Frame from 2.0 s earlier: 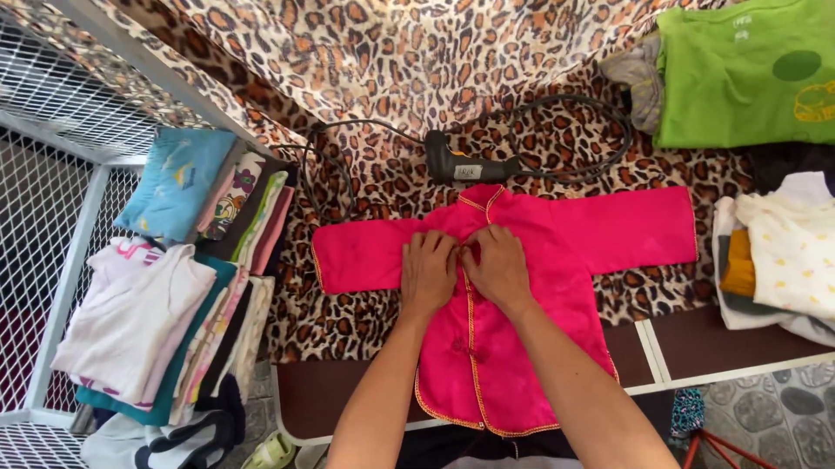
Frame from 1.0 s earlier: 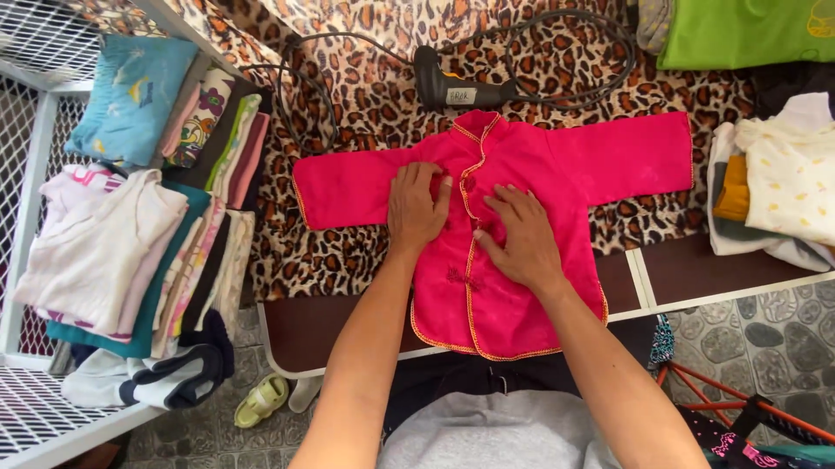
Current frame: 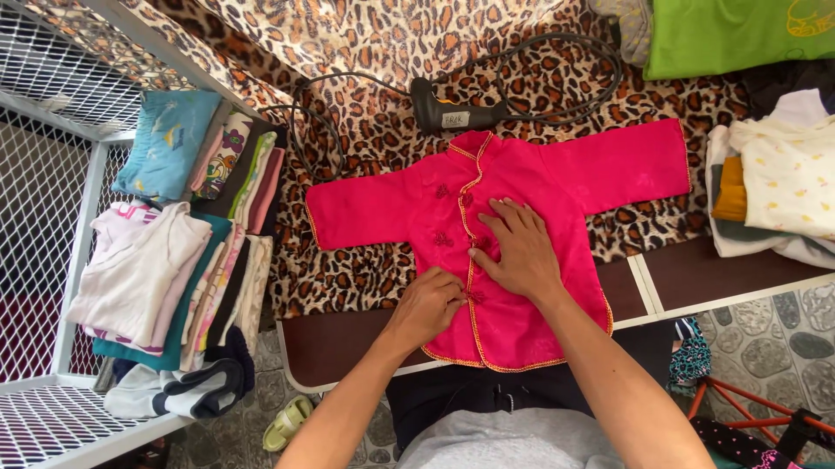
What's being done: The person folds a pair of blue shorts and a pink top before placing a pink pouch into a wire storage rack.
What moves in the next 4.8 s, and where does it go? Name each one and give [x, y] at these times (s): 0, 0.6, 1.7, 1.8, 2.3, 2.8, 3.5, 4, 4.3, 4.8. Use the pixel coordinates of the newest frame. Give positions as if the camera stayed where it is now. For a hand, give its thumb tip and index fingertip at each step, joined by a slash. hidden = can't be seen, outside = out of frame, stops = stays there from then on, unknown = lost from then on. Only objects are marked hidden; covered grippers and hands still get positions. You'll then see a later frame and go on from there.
pink satin top with gold trim: [502, 241] [504, 244] [510, 250] [508, 252] [510, 255] [509, 256] [494, 256] [497, 248] [499, 249] [506, 247]
left hand: [462, 300]/[461, 301] [473, 303]/[469, 307] [415, 284]/[408, 273] [426, 284]/[413, 254] [389, 256]/[374, 231] [371, 255]/[364, 219] [449, 212]/[454, 182] [449, 207]/[450, 176] [456, 206]/[450, 177] [449, 206]/[447, 206]
right hand: [473, 253]/[480, 219] [472, 254]/[482, 219] [476, 254]/[480, 220] [488, 242]/[482, 219] [585, 229]/[597, 216] [640, 219]/[653, 192] [488, 182]/[494, 180] [506, 169]/[518, 153] [485, 210]/[487, 192] [569, 183]/[580, 161]

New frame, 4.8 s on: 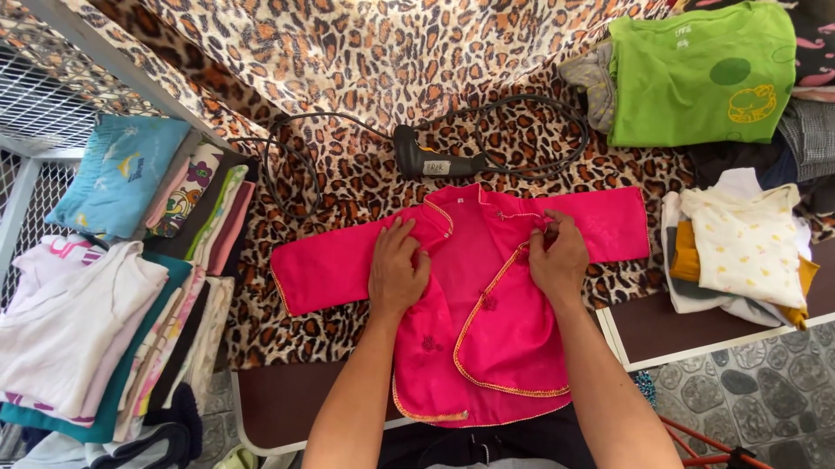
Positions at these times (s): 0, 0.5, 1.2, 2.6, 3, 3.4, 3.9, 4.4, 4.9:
left hand: [423, 250]/[420, 250] [358, 230]/[364, 237] [458, 272]/[436, 223] [426, 261]/[425, 218] [437, 266]/[432, 226] stops
right hand: [538, 234]/[548, 214] [536, 233]/[545, 214] [510, 240]/[526, 221] [474, 397]/[470, 373] [468, 332]/[475, 312] [525, 234]/[528, 236] [562, 234]/[572, 199] [567, 297]/[565, 298] [723, 280]/[684, 241]

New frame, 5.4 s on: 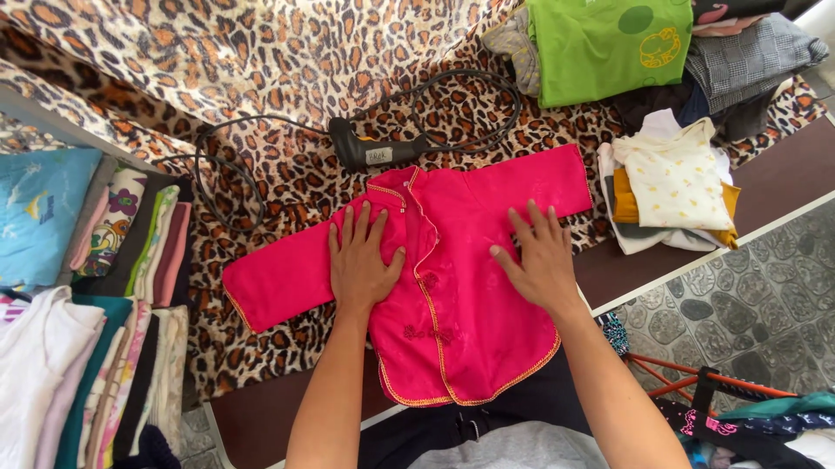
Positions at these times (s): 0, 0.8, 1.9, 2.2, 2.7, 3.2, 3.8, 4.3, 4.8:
left hand: [403, 248]/[386, 212] [401, 242]/[384, 216] [329, 241]/[333, 240] [446, 361]/[425, 356] [421, 380]/[417, 363] [415, 275]/[389, 243] [407, 256]/[392, 215] [403, 246]/[391, 214] [403, 246]/[390, 210]
right hand: [491, 249]/[510, 215] [451, 226]/[469, 181] [454, 222]/[472, 179] [455, 222]/[475, 176] [455, 224]/[475, 178] [451, 229]/[469, 186] [422, 226]/[440, 201] [456, 201]/[452, 185] [418, 220]/[420, 199]

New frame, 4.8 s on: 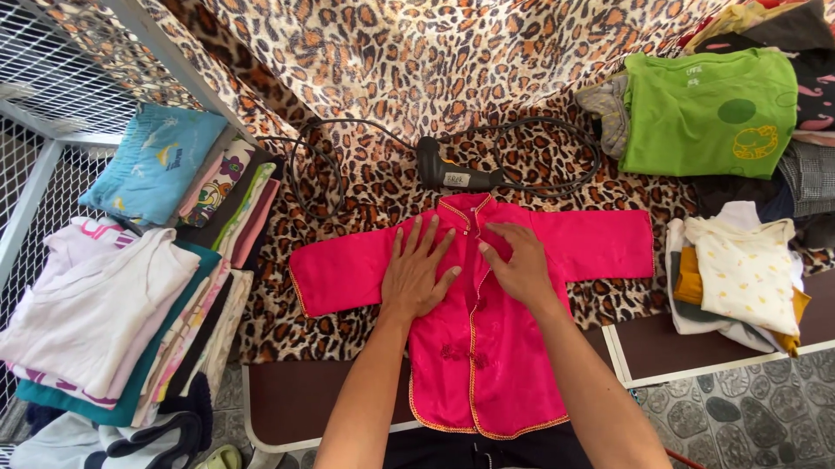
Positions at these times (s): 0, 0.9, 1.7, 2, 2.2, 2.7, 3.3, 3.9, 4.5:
left hand: [461, 267]/[455, 230] [467, 275]/[454, 237] [457, 274]/[452, 237] [453, 275]/[458, 238] [454, 278]/[460, 240] [454, 282]/[460, 238] [455, 281]/[459, 238] [455, 281]/[459, 238] [437, 268]/[438, 240]
right hand: [480, 247]/[486, 227] [487, 216]/[494, 210] [502, 210]/[496, 222] [479, 253]/[479, 237] [478, 244]/[472, 231] [478, 240]/[478, 233] [473, 242]/[473, 238] [476, 241]/[471, 240] [488, 239]/[486, 228]

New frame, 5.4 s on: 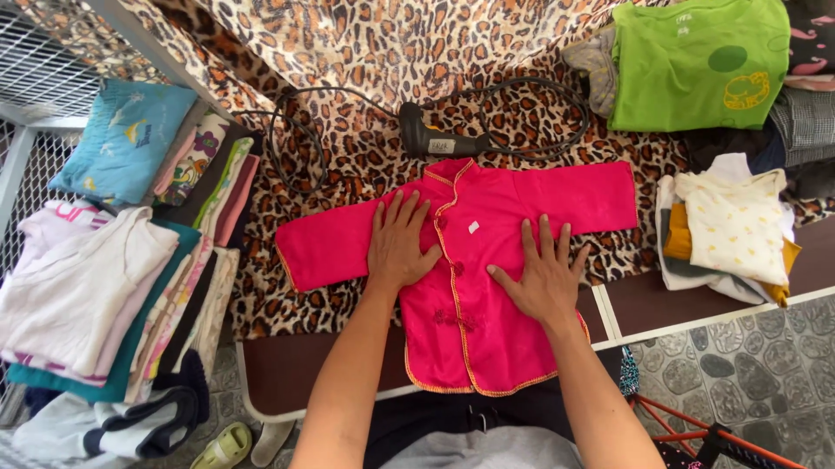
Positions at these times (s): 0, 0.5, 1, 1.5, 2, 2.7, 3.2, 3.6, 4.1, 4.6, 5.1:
left hand: [438, 250]/[429, 204] [430, 360]/[414, 315] [430, 307]/[427, 300] [424, 251]/[419, 239] [423, 224]/[425, 221] [416, 214]/[423, 217] [419, 216]/[424, 220] [421, 219]/[424, 220] [422, 221]/[423, 222] [425, 224]/[428, 223] [423, 224]/[423, 195]
right hand: [489, 268]/[523, 223] [570, 329]/[578, 304] [490, 298]/[488, 292] [444, 244]/[447, 221] [439, 234]/[433, 225] [438, 226]/[434, 219] [436, 224]/[434, 221] [433, 221]/[432, 218] [433, 222]/[435, 221] [436, 218]/[432, 219] [500, 219]/[515, 187]

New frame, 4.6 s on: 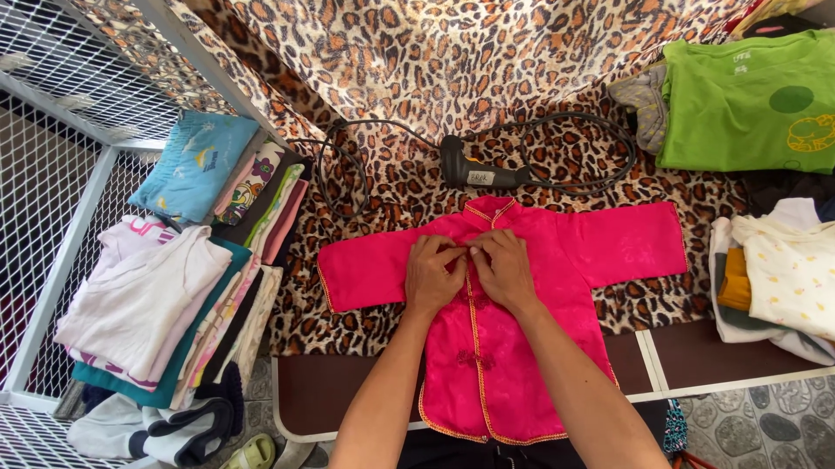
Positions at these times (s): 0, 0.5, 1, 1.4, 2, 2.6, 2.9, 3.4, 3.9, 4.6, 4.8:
left hand: [461, 254]/[465, 253] [460, 253]/[460, 225] [401, 253]/[394, 243] [462, 310]/[454, 278] [453, 337]/[451, 337] [458, 292]/[466, 294] [457, 287]/[466, 285] [460, 298]/[466, 293] stops
right hand: [473, 248]/[469, 249] [540, 254]/[556, 222] [658, 238]/[689, 204] [609, 282]/[634, 252] [578, 342]/[584, 324] [483, 297]/[476, 293] [482, 305]/[481, 296] [480, 300]/[475, 293] stops

